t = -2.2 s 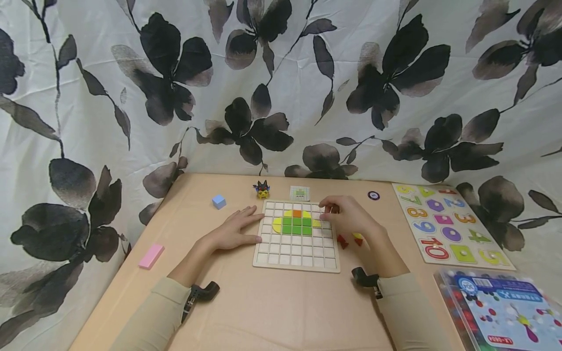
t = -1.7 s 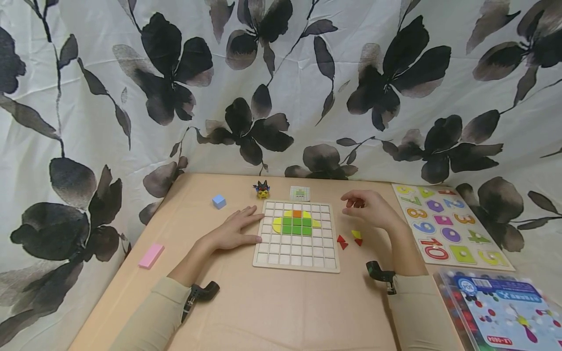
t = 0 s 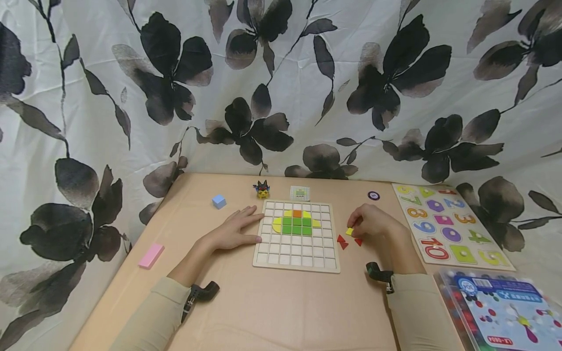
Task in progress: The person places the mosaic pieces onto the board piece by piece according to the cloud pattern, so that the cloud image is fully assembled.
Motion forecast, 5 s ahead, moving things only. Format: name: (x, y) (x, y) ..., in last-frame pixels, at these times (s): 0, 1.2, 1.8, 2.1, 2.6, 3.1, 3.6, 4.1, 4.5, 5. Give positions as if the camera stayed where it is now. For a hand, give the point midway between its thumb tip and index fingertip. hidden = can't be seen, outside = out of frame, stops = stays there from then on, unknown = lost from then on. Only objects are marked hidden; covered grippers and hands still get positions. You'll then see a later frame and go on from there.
yellow mosaic piece: (350, 231) (340, 220) (321, 227) (318, 231) stops
right hand: (350, 232) (342, 217) (321, 224) (317, 229) (315, 232) (314, 232) (320, 222) (340, 215) (342, 231) (339, 239)

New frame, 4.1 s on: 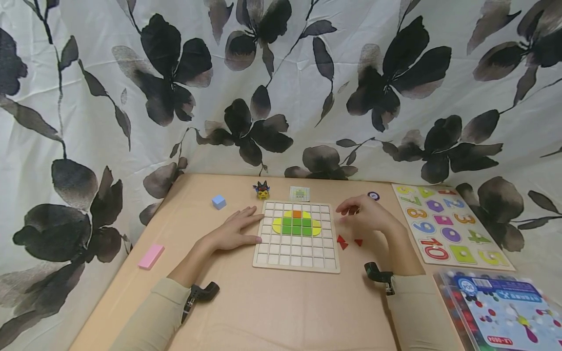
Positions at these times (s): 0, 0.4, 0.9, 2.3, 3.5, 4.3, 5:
red triangle mosaic piece: (340, 239) (340, 239) (340, 239) (334, 222) (291, 229) (286, 237) (286, 240)
right hand: (340, 216) (342, 231) (339, 239) (336, 223) (288, 232) (283, 241) (283, 243)

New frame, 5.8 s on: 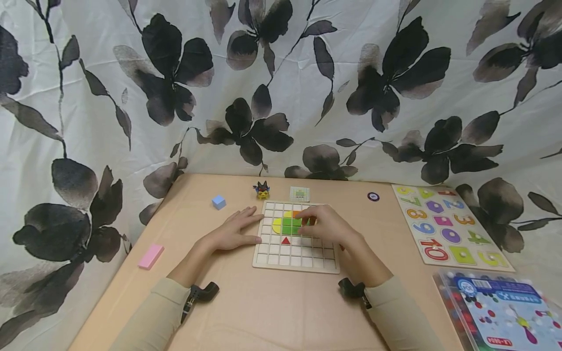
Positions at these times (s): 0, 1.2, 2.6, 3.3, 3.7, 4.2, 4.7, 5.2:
red triangle mosaic piece: (344, 246) (344, 246) (341, 241) (341, 225) (330, 216) (312, 218) (300, 229) (296, 238)
right hand: (295, 227) (341, 237) (339, 241) (342, 227) (330, 217) (312, 219) (299, 229) (294, 239)

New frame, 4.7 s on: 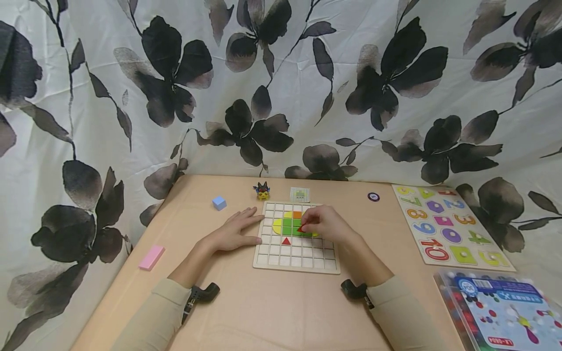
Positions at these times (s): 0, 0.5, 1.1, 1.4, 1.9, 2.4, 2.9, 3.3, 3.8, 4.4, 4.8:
red triangle mosaic piece: (300, 229) (296, 238) stops
right hand: (299, 229) (294, 239) (294, 243) (294, 244) (294, 245) (299, 234) (320, 218) (342, 217) (355, 235) (357, 245) (355, 245)

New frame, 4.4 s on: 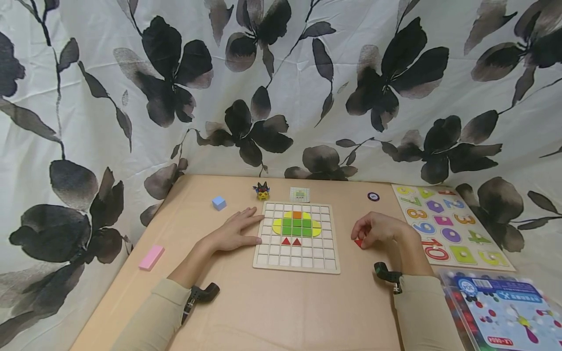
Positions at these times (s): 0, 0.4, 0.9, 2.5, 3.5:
red triangle mosaic piece: (358, 243) (357, 241) (354, 235) (318, 222) (305, 240)
right hand: (356, 245) (355, 245) (354, 238) (318, 222) (303, 243)

